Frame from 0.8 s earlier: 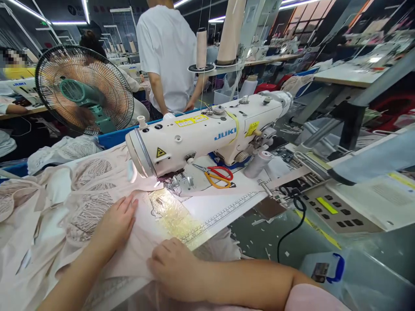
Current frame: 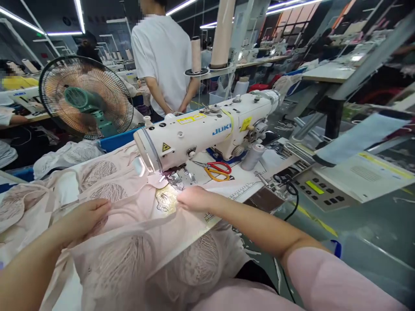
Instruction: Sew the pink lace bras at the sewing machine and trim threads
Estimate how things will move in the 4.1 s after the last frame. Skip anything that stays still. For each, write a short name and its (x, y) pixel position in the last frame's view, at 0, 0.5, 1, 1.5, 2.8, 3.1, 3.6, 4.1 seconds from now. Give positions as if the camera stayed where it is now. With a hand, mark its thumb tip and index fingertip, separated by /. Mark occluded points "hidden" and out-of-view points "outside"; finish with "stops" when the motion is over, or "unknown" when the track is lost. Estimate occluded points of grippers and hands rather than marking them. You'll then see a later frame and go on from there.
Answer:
pink lace bra: (117, 238) (118, 224) (115, 216) (116, 216) (113, 212) (113, 207) (110, 200) (110, 206)
left hand: (106, 202)/(102, 214) (150, 188)/(153, 184) (161, 198)/(164, 192) (164, 197)/(164, 188) (163, 210)/(173, 202) (157, 203)/(169, 197) (154, 194)/(165, 189) (133, 240)/(135, 235)
right hand: (183, 204)/(184, 206) (167, 211)/(164, 204) (164, 216)/(160, 205) (173, 212)/(168, 202) (176, 206)/(171, 202) (175, 209)/(169, 201) (174, 210)/(169, 201) (220, 246)/(219, 248)

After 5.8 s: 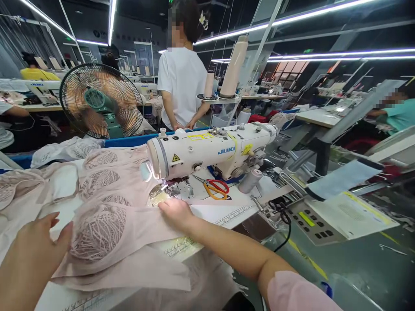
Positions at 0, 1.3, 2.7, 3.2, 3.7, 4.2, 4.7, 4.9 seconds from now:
pink lace bra: (113, 238) (110, 233) (113, 218) stops
left hand: (76, 220)/(73, 213) (168, 205)/(163, 198) (158, 209)/(168, 203) (154, 206)/(167, 203) (154, 205)/(166, 203) (152, 206)/(166, 205) stops
right hand: (165, 211)/(161, 210) (177, 231)/(171, 220) (169, 227)/(167, 217) (175, 218)/(171, 221) stops

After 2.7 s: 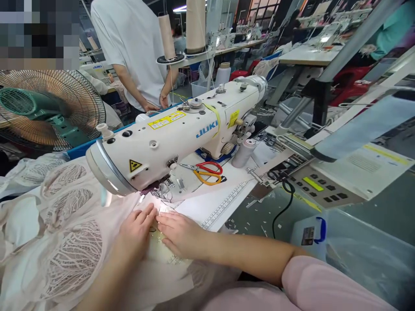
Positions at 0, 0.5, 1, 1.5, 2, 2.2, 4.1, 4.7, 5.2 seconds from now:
pink lace bra: (88, 259) (90, 266) (89, 266) (87, 265) (87, 263) (87, 263) (77, 262) (73, 246) (72, 255)
left hand: (145, 222)/(156, 211) (139, 221)/(155, 210) (140, 219)/(154, 210) (138, 221)/(155, 213) stops
right hand: (162, 241)/(158, 228) (165, 229)/(162, 233) (166, 228)/(164, 233) (166, 229)/(165, 234) (166, 229)/(165, 234) (166, 229)/(164, 234) (167, 226)/(164, 224) (154, 239)/(145, 228) (160, 238)/(154, 233)

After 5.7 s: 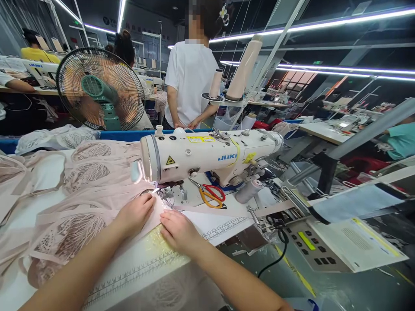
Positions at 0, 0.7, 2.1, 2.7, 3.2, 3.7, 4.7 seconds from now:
pink lace bra: (84, 207) (83, 207) (91, 204) (93, 192) (94, 185) (90, 181) (94, 177)
pink lace bra: (191, 292) (191, 292) (191, 292) (191, 292) (191, 292) (191, 292) outside
left hand: (152, 206)/(156, 203) (153, 204)/(158, 200) (148, 218)/(160, 213) (144, 203)/(156, 200) (138, 201)/(146, 195) (94, 234)/(94, 218) outside
right hand: (162, 231)/(158, 224) (160, 231)/(163, 226) (161, 228)/(160, 215) (161, 228)/(161, 215) (161, 227)/(160, 214) (169, 252)/(159, 244) (195, 269)/(191, 266)

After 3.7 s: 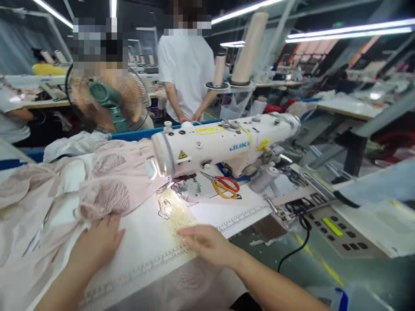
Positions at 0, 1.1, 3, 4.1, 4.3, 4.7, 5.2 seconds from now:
pink lace bra: (191, 281) (179, 308) (122, 242) (119, 237) (117, 236) (120, 228) (133, 225)
left hand: (119, 228)/(117, 214) outside (134, 259)/(147, 239) (175, 202)/(171, 193) (175, 203)/(171, 195) (172, 201)/(171, 194) (164, 222)/(181, 211)
right hand: (189, 241)/(178, 235) (215, 257)/(210, 254) (175, 206)/(175, 207) (186, 236)/(181, 224) (186, 237)/(181, 225) (182, 236)/(178, 222) (181, 231)/(178, 220)

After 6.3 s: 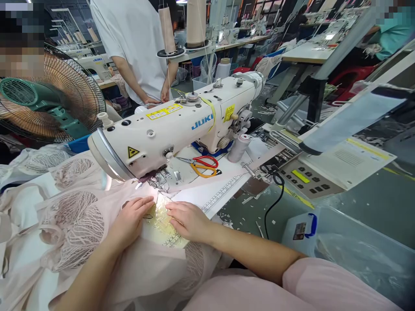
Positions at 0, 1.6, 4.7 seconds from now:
left hand: (137, 213)/(155, 205) (134, 207)/(152, 202) (135, 203)/(134, 194)
right hand: (170, 221)/(166, 218) (171, 221)/(166, 219) (153, 241)/(145, 228)

